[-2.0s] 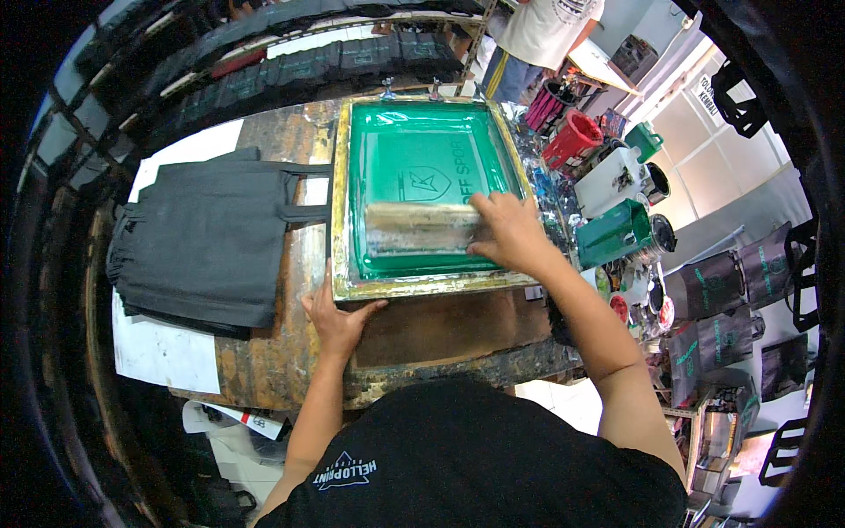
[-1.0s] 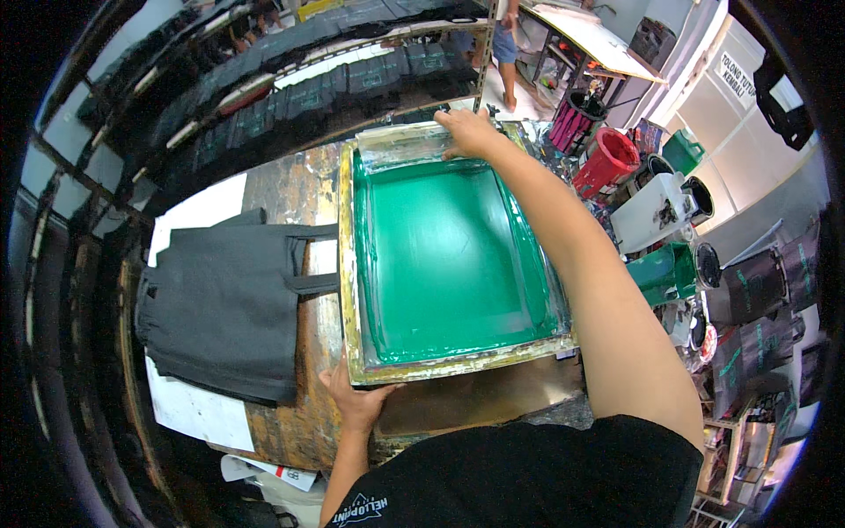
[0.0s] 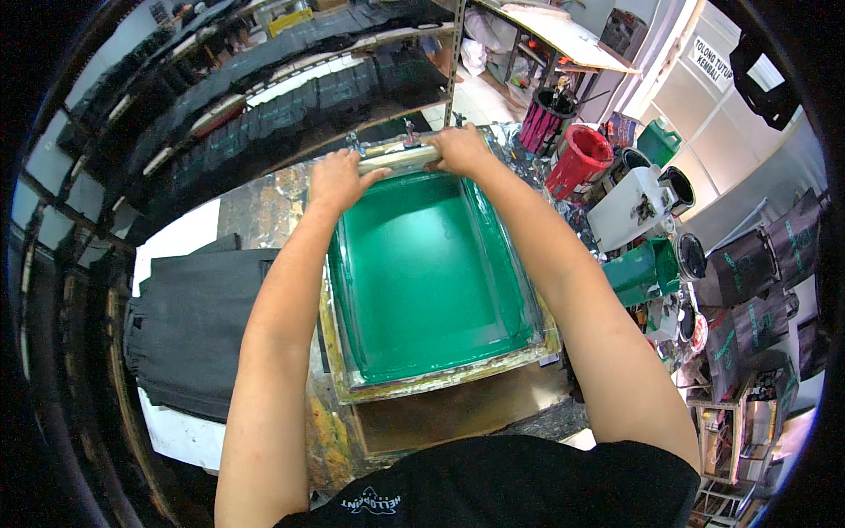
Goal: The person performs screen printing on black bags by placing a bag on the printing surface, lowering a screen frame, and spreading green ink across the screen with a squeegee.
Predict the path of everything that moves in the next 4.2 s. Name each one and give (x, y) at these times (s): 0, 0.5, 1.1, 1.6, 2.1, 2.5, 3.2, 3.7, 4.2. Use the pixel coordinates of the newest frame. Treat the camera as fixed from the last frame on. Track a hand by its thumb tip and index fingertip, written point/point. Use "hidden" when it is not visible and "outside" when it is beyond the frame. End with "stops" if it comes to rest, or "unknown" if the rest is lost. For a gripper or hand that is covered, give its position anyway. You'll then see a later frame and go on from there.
wooden squeegee: (397, 161) (400, 166) (411, 211) (431, 293) (436, 340) (419, 354) stops
left hand: (386, 172)/(352, 162) (390, 179)/(354, 174) (401, 228)/(361, 220) (420, 316)/(375, 309) (420, 360)/(381, 352) (378, 388)/(324, 353) (375, 388)/(339, 366) stops
right hand: (427, 170)/(426, 146) (430, 175)/(437, 155) (453, 217)/(453, 203) (477, 292)/(475, 274) (473, 343)/(475, 311) (470, 354)/(460, 329) stops

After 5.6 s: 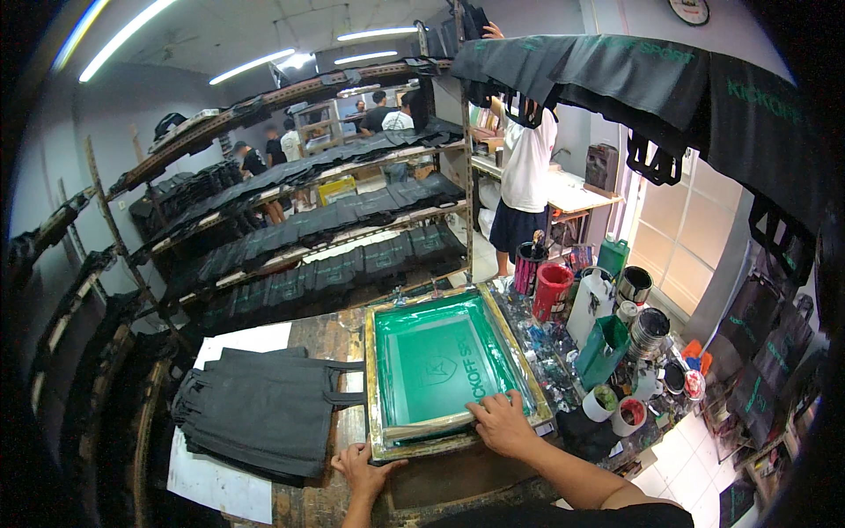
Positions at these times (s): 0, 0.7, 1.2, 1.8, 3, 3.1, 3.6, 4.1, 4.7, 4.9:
wooden squeegee: (436, 426) (419, 349) (397, 265) (395, 253) (392, 239) (392, 240) (397, 245) (399, 254) (396, 262) (398, 264)
screen frame with green ink: (444, 366) (444, 339) (426, 288) (421, 280) (420, 277) (420, 277) (422, 274) (429, 285) (430, 289) (431, 295)
black tote bag: hidden (441, 408) (441, 408) (438, 364) (298, 349) stops
black tote bag: (260, 412) (260, 412) (260, 412) (260, 412) (260, 412) (260, 412) (260, 412) (271, 395) (402, 377) (415, 372)
left hand: (405, 463)/(372, 447) (371, 391)/(338, 371) (367, 420)/(336, 411) (361, 399)/(358, 402) (313, 459)/(285, 434) (322, 459)/(289, 437) (321, 446)/(306, 441) (311, 413)/(305, 420) (478, 361)/(469, 370) (484, 405)/(477, 387)
right hand: (480, 423)/(470, 405) (449, 355)/(466, 323) (419, 258)/(446, 237) (411, 233)/(451, 233) (426, 230)/(446, 215) (425, 232)/(446, 214) (428, 233)/(452, 220) (423, 248)/(447, 230) (419, 253)/(446, 241) (423, 256)/(451, 242)

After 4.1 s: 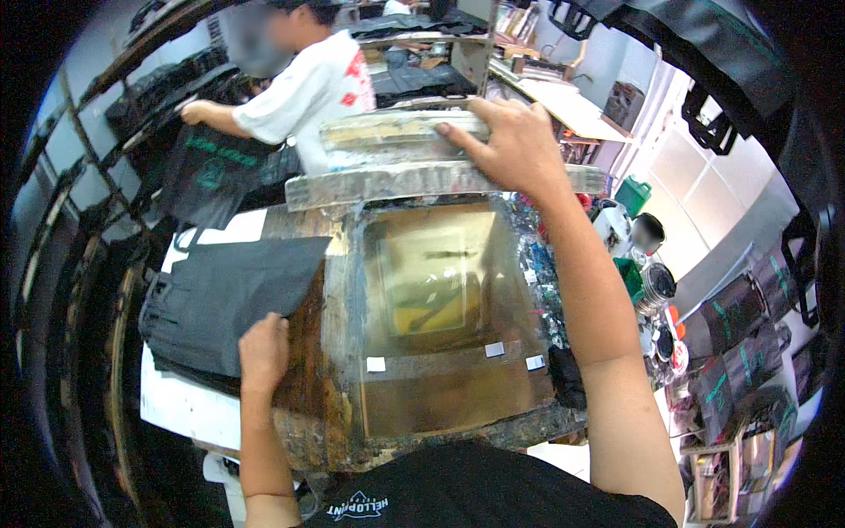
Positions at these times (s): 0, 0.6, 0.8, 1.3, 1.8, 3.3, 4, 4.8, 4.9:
wooden squeegee: (409, 135) (405, 144) (406, 146) (402, 131) (394, 141) (420, 294) (402, 201) (445, 202) (464, 204)
screen frame with green ink: (436, 178) (441, 182) (443, 187) (442, 174) (438, 180) (434, 279) (434, 292) (437, 284) (433, 285)
black tote bag: (238, 301) (387, 279) (403, 276) hidden hidden hidden hidden hidden hidden
left hand: (282, 322)/(276, 330) (473, 272)/(461, 280) (476, 325)/(468, 301) unknown
right hand: (445, 130)/(474, 116) (439, 136)/(472, 128) (443, 140)/(478, 131) (430, 117)/(476, 127) (433, 117)/(476, 123) (472, 299)/(461, 273) (437, 212)/(431, 184) (467, 220)/(479, 196) (480, 229)/(494, 206)

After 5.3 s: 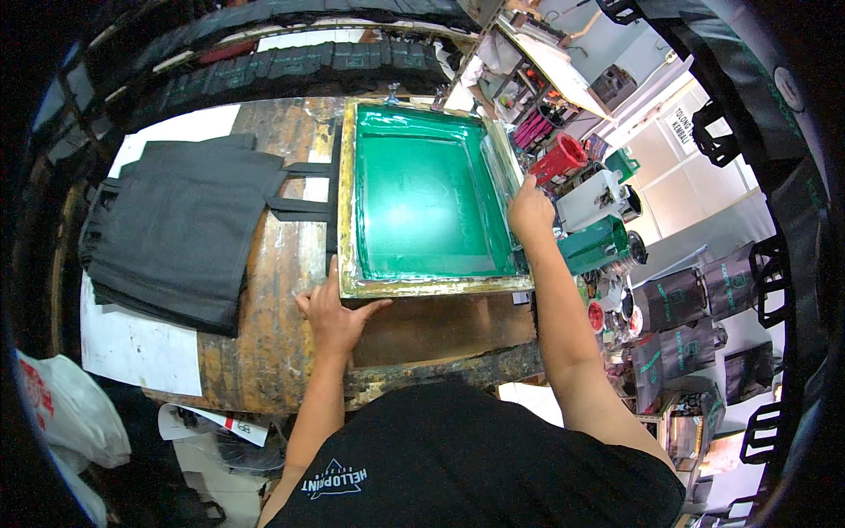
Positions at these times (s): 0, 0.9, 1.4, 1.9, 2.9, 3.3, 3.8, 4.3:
wooden squeegee: (506, 172) (432, 176) (495, 158) (448, 155) (419, 131) (405, 120) (406, 121) (420, 127)
left hand: (389, 306)/(332, 257) (384, 305)/(330, 257) (387, 306)/(332, 258) (386, 307)/(332, 259) (381, 309)/(329, 262) (367, 319)/(325, 276) (411, 130)/(393, 95) (414, 132)/(385, 119)
right hand: (519, 197)/(528, 187) (447, 204)/(456, 192) (500, 181)/(508, 169) (454, 185)/(462, 173) (459, 151)/(456, 123) (447, 133)/(436, 110) (439, 131)/(429, 112) (445, 141)/(446, 122)

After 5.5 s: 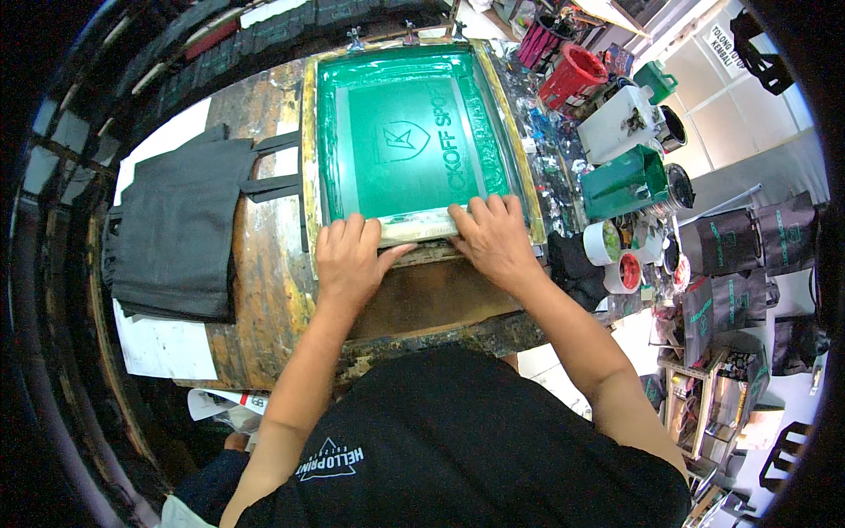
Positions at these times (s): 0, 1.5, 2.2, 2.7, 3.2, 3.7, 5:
wooden squeegee: (416, 227) (310, 4) outside outside outside outside outside
screen frame with green ink: (412, 148) (400, 51) (400, 24) (402, 9) (395, 17) (389, 26) (393, 26)
black tote bag: hidden (437, 152) (427, 141) (230, 244) (200, 262) stops
black tote bag: (178, 231) (178, 231) (178, 231) (178, 231) (178, 231) (178, 231) (287, 185)
left hand: (407, 249)/(373, 235) (327, 225)/(275, 197) (297, 188)/(267, 154) (119, 275)/(88, 266) (130, 277)/(114, 278) (273, 210)/(262, 205) (389, 126)/(380, 130)
right hand: (465, 232)/(455, 214) outside outside outside unknown

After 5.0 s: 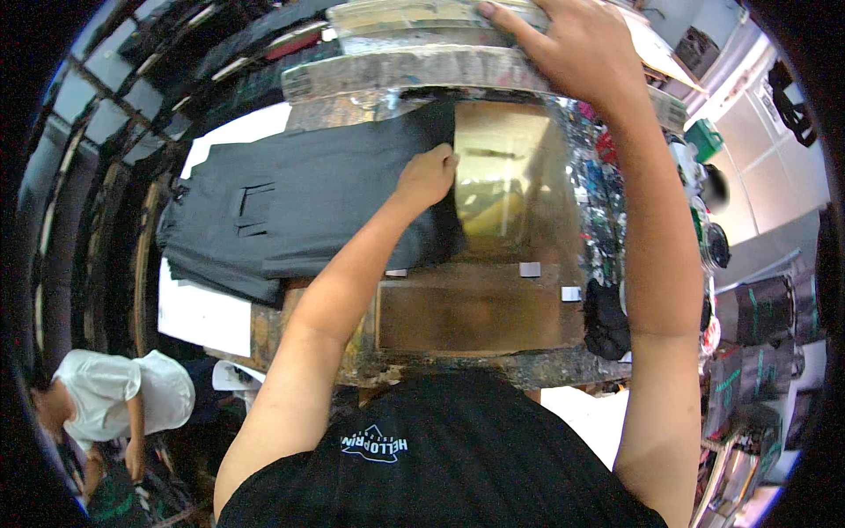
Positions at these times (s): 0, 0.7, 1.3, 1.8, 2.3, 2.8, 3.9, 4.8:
wooden squeegee: (429, 22) (390, 23) (381, 33) (423, 99) (454, 156) (467, 186) (449, 183) (450, 95)
screen frame with green ink: (469, 69) (487, 69) (488, 75) (459, 78) (472, 169) (465, 183) (467, 186) (472, 186)
black tote bag: (357, 195) (472, 182) (476, 192) (467, 191) (466, 252) hidden hidden hidden
left hand: (456, 158)/(447, 162) (510, 244)/(498, 197) (521, 258)/(510, 209) (495, 266)/(481, 219) (393, 221)/(360, 179) (415, 287)/(363, 242) (415, 295)/(367, 246) (413, 303)/(364, 253)
right hand: (482, 4)/(545, 32) outside/(533, 7) outside/(533, 19) (490, 4)/(543, 14) (503, 171)/(533, 138) (522, 219)/(529, 180) (505, 205)/(500, 175) (491, 114)/(489, 86)

